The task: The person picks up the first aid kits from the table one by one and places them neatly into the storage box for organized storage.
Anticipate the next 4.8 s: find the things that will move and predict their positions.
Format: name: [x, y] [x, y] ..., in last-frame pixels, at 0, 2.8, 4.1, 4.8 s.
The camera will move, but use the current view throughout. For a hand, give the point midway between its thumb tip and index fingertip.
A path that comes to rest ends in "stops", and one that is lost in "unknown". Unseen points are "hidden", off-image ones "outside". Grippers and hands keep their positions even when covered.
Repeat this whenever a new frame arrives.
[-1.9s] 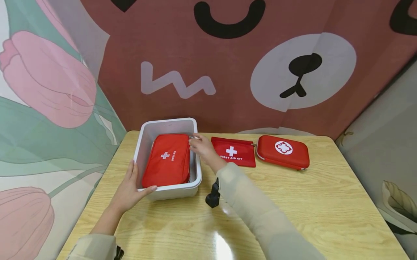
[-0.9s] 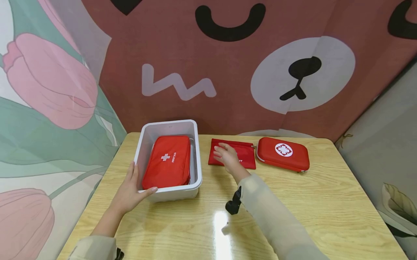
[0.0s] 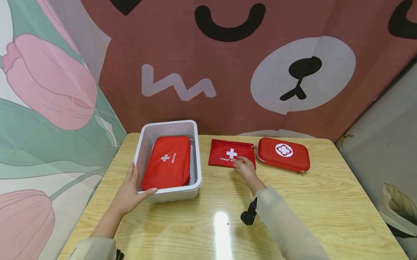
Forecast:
flat red first aid kit pouch: [232, 154] [230, 153] [233, 147] [229, 135]
right hand: [237, 159] [249, 165] [256, 143] [256, 132]

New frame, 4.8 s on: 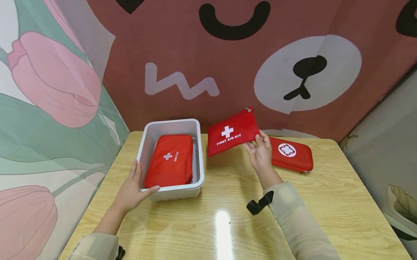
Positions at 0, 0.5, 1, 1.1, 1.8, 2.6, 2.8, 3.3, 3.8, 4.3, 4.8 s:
flat red first aid kit pouch: [233, 134] [227, 128] [213, 133] [210, 135] [195, 147] [181, 154] [179, 154] [175, 156] [172, 157] stops
right hand: [259, 131] [256, 126] [243, 126] [239, 127] [222, 132] [200, 130] [196, 130] [190, 134] [191, 140] [194, 142] [219, 143]

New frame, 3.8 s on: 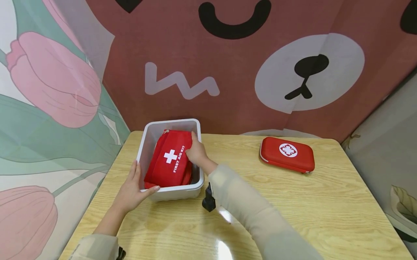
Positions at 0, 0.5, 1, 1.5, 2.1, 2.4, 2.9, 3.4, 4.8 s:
right hand: [191, 140] [195, 142] [220, 143] [236, 151] [254, 156] [265, 159] [284, 164] [287, 160] [295, 166]

